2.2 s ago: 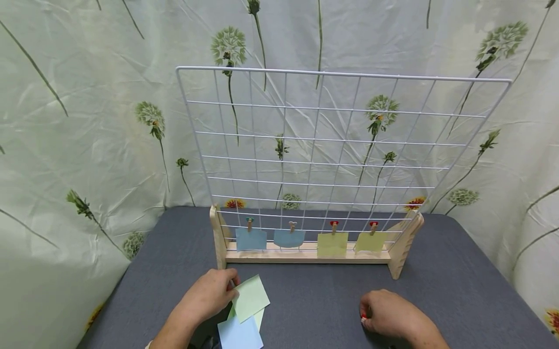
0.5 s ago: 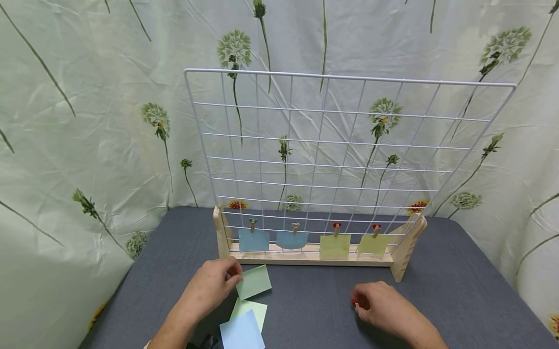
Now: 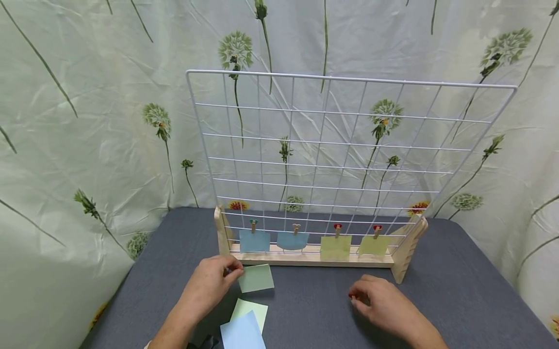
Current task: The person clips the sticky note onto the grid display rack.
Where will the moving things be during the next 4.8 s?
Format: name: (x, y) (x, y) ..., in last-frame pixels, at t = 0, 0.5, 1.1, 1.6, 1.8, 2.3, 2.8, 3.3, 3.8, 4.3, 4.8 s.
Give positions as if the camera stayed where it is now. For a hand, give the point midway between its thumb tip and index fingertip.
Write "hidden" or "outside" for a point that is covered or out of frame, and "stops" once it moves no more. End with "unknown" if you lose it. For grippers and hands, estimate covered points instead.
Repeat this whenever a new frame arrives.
light green sticky note: (256, 278) (250, 273) (252, 268) (250, 262) (251, 260) (250, 256) (251, 246) (251, 241) (252, 234) (249, 229) (249, 222)
wooden clothespin with red decoration: (352, 298) (347, 289) (336, 272) (324, 265) (323, 259) (315, 251) (306, 244) (298, 233) (285, 224) (273, 213) (264, 204)
left hand: (240, 276) (239, 268) (235, 263) (233, 260) (234, 257) (233, 252) (232, 243) (233, 237) (233, 228) (230, 223) (232, 213)
right hand: (349, 304) (343, 295) (331, 277) (322, 269) (319, 263) (311, 255) (302, 246) (293, 236) (280, 225) (268, 214) (259, 204)

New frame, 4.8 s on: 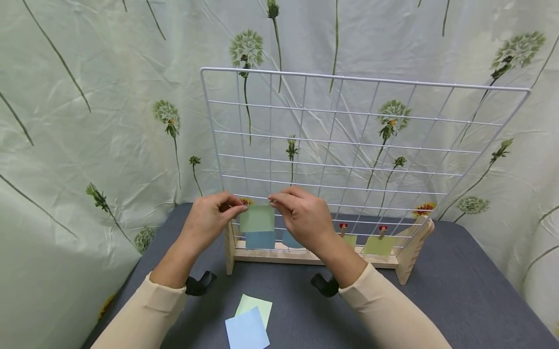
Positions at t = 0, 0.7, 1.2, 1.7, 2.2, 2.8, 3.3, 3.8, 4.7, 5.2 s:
wooden clothespin with red decoration: (273, 202) (265, 200) (261, 199) (259, 199) stops
left hand: (240, 211) (242, 207) (242, 206) (242, 204) (242, 204) (243, 205) (242, 205) (241, 207) (239, 219) (241, 229)
right hand: (267, 202) (261, 199) (258, 199) (256, 199) (254, 199) (253, 197) (253, 196) (255, 196) (266, 204) (270, 212)

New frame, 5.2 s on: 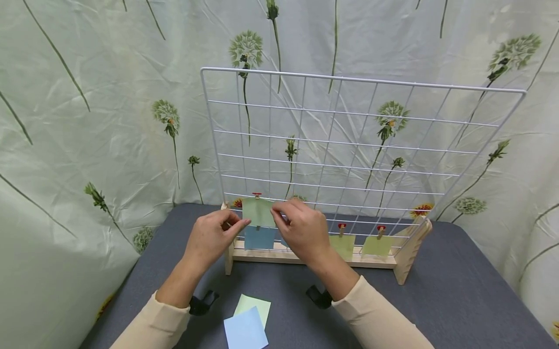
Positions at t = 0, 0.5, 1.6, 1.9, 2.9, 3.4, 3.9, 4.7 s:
left hand: (240, 229) (241, 238) (248, 261) (252, 274) (244, 294) (239, 305) (234, 313) (228, 323)
right hand: (270, 212) (274, 223) (295, 253) (305, 262) (357, 284) (377, 299) (393, 312) (397, 324)

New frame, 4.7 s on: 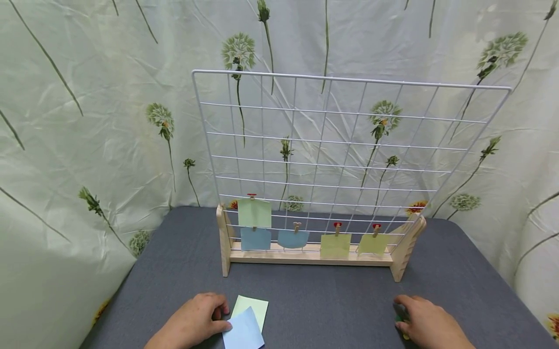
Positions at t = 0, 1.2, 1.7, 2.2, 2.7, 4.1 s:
left hand: (225, 325) (226, 331) (223, 331) (224, 329) (229, 327) (237, 320)
right hand: (394, 322) (402, 336) (403, 337) (404, 334) stops

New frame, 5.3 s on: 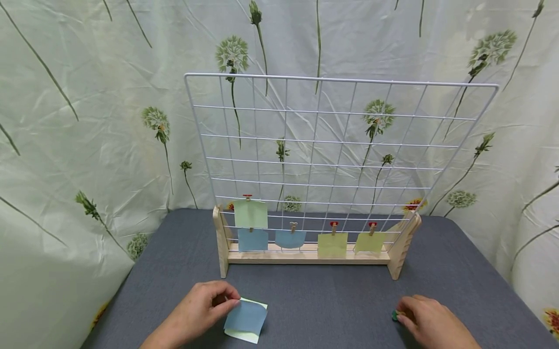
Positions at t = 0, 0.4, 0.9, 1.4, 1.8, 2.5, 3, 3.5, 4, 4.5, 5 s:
light blue sticky note: (245, 318) (249, 312) (253, 303) (256, 297) (259, 294) (261, 285) (265, 279) (266, 273) (269, 270) (273, 267) (276, 261)
wooden clothespin with green decoration: (397, 316) (395, 311) (390, 305) (386, 298) (382, 293) (375, 284) (368, 278) (362, 273) (356, 271) (351, 266) (348, 265)
left hand: (237, 304) (239, 300) (242, 294) (244, 290) (247, 287) (248, 279) (251, 274) (252, 268) (254, 265) (259, 262) (262, 257)
right hand: (396, 323) (392, 318) (389, 313) (385, 307) (381, 301) (374, 293) (367, 285) (362, 279) (355, 276) (350, 271) (346, 268)

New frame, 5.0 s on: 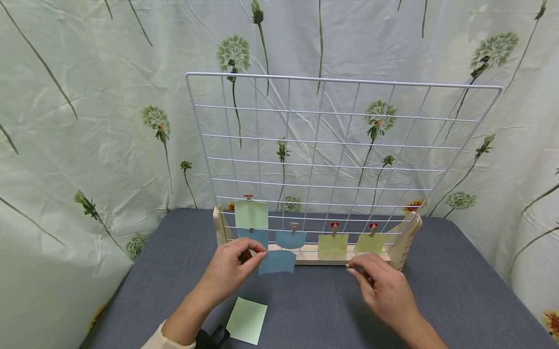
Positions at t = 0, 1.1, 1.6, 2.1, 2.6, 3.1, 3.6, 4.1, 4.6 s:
light blue sticky note: (277, 262) (286, 248) (290, 243) (293, 239) (294, 236) (295, 231) (295, 226) (295, 222) (293, 219)
wooden clothespin with green decoration: (349, 267) (337, 254) (333, 244) (327, 235) (325, 229) (320, 221) (315, 215) (312, 210) (304, 205)
left hand: (263, 258) (273, 242) (278, 238) (281, 234) (282, 231) (283, 225) (284, 220) (285, 215) (285, 211)
right hand: (348, 269) (333, 255) (328, 246) (325, 237) (323, 230) (318, 224) (314, 219) (309, 213) (302, 208)

